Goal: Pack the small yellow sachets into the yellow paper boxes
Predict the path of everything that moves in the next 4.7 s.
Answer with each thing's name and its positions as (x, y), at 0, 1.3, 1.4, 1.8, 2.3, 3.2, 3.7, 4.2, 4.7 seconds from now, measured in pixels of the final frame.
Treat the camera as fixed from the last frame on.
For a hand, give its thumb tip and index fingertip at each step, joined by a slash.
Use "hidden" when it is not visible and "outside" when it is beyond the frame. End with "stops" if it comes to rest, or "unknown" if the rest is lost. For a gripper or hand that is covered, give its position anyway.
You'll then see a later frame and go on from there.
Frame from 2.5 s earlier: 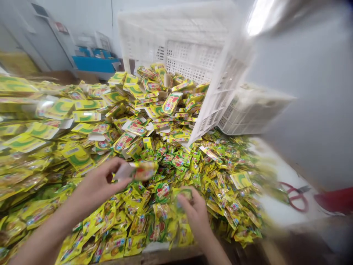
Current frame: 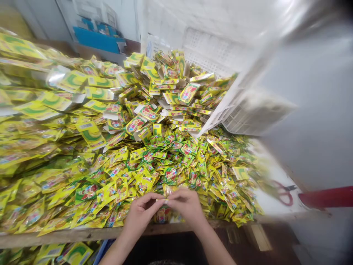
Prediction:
yellow paper box: hidden hidden hidden (133, 130) (131, 148) (161, 197) (166, 198) (165, 211) (162, 211)
small yellow-green sachet: hidden hidden hidden (148, 174) (161, 172) (176, 183) hidden hidden hidden
right hand: (167, 202)/(168, 201) (145, 189)/(146, 183) (144, 186)/(142, 180) (144, 189)/(146, 179) (157, 175)/(159, 170) (175, 182)/(175, 180) (169, 196)/(170, 198) (168, 205)/(167, 200) (166, 201)/(167, 199)

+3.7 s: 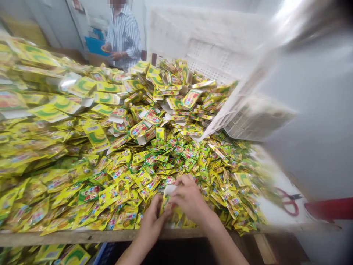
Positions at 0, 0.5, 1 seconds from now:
yellow paper box: (167, 202) (166, 215) (163, 214)
left hand: (173, 208)/(170, 201) (165, 211)/(171, 204) (164, 203)/(168, 199)
right hand: (170, 199)/(171, 202) (169, 208)/(168, 203) (167, 204)/(168, 203)

